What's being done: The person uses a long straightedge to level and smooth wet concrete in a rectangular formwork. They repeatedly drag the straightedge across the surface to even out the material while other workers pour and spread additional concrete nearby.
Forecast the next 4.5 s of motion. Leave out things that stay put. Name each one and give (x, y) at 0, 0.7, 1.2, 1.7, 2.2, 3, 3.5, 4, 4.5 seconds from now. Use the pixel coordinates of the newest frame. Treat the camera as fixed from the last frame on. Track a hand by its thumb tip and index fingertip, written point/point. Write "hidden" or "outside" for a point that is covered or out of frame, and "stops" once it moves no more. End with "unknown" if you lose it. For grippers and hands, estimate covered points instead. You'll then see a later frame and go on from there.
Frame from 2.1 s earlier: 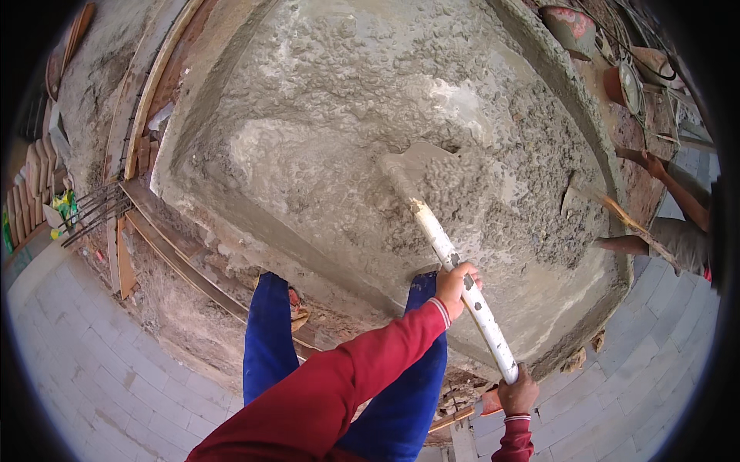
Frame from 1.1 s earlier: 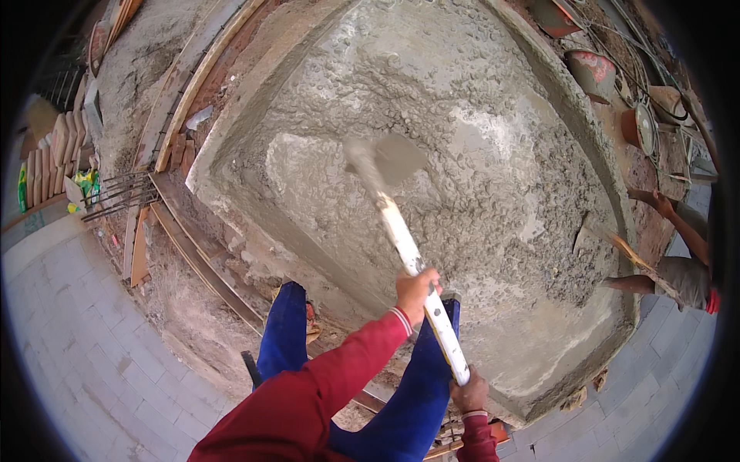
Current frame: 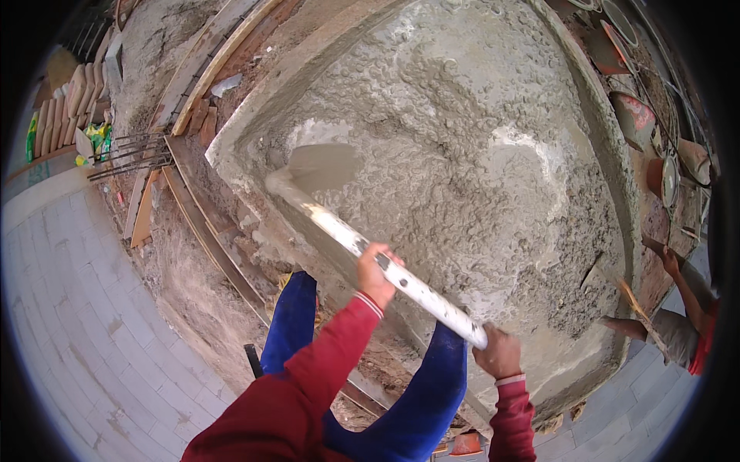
hoe with white and yellow handle: (361, 247) (477, 228) (419, 286) (458, 289) (366, 256) (391, 310) (235, 197) (246, 192) (257, 189)
left hand: (382, 243)/(379, 249) (476, 206)/(473, 208) (440, 290)/(436, 294) (461, 272)/(458, 276) (383, 253)/(380, 256) (412, 300)/(408, 303) (253, 216)/(254, 213) (257, 218)/(261, 213) (263, 202)/(263, 200)
right hand: (477, 342)/(482, 328) (533, 332)/(541, 321) (484, 390)/(494, 383) (521, 387)/(528, 374) (429, 382)/(441, 367) (436, 445)/(453, 434) (293, 390)/(317, 374) (279, 394)/(296, 380) (351, 431)/(388, 445)

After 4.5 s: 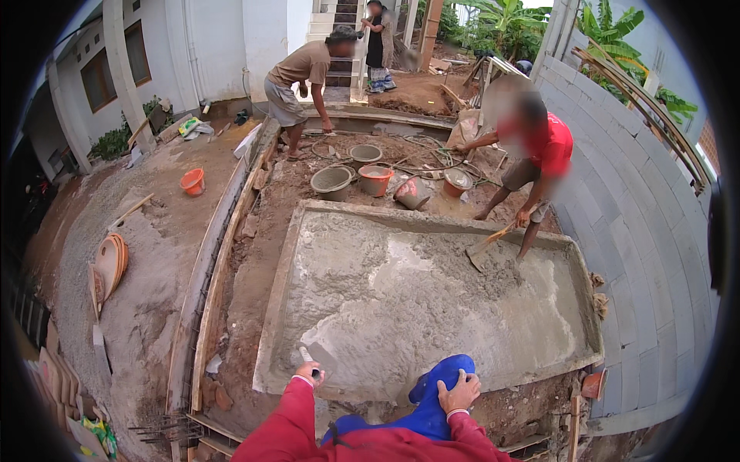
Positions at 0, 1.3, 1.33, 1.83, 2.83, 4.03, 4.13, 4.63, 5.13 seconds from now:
left hand: (317, 363)/(315, 366) (306, 379)/(303, 380) (305, 380)/(302, 381) (299, 382)/(298, 384) (304, 377)/(301, 379) (291, 371)/(289, 377) (284, 372)/(286, 379) stops
right hand: (440, 384)/(462, 371) (444, 388)/(474, 374) (444, 388)/(473, 374) (444, 381)/(474, 367) (446, 380)/(476, 366) (457, 375)/(475, 379) stops

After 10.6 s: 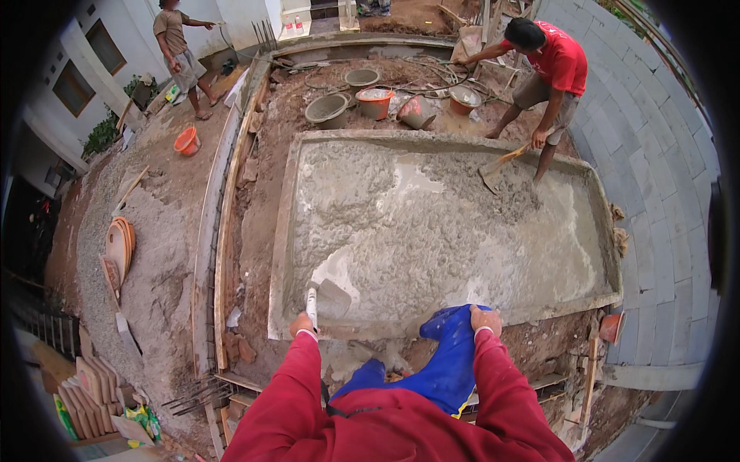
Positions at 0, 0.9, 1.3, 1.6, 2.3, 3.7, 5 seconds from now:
right hand: (471, 309)/(492, 312) (465, 304)/(487, 307) (475, 304)/(488, 313) (475, 307)/(490, 314) (474, 313)/(494, 319) (476, 311)/(496, 318) (484, 316)/(502, 327)

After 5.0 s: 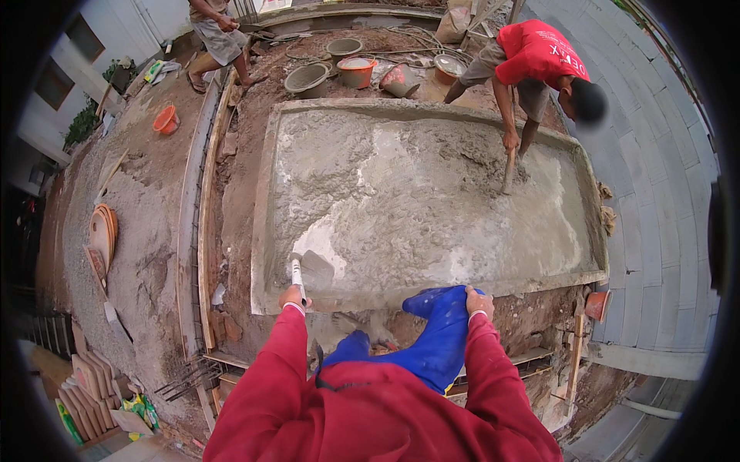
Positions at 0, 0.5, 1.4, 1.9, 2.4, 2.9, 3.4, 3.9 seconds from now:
hoe with white and yellow handle: (297, 277) (299, 276) (356, 292) (308, 217) (337, 260) (351, 276) (298, 221) (322, 259)
left hand: (297, 284)/(296, 286) (305, 283)/(304, 285) (392, 363)/(381, 362) (332, 281)/(323, 279) (364, 326)/(355, 325) (374, 343)/(364, 341) (310, 287)/(302, 285) (329, 338)/(322, 336)
right hand: (469, 288)/(487, 300) (470, 286)/(486, 298) (352, 305)/(357, 306) (302, 212)/(305, 213) (333, 266)/(339, 268) (346, 284)/(351, 280) (293, 220)/(299, 219) (310, 270)/(316, 267)

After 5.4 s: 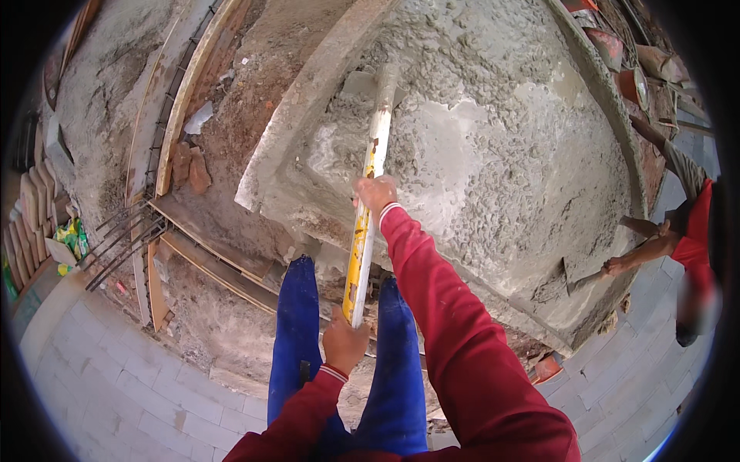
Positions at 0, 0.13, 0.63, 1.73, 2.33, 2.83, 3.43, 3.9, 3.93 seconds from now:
hoe with white and yellow handle: (371, 185) (388, 226) (470, 203) (478, 112) (490, 170) (435, 181) (445, 70) (424, 192) (427, 194)
left hand: (361, 316)/(341, 306) (392, 351)/(374, 342) (420, 333)/(408, 321) (424, 216)/(413, 202) (392, 282)/(382, 269) (388, 302)/(377, 288) (395, 180)/(387, 166) (380, 316)/(370, 303) (378, 320)/(368, 306)
right hand: (361, 176)/(362, 181) (371, 219)/(372, 226) (453, 204)/(454, 206) (469, 97)/(473, 101) (459, 169)/(464, 169) (420, 184)/(423, 186) (441, 55)/(447, 60) (408, 194)/(412, 194) (408, 197)/(412, 196)

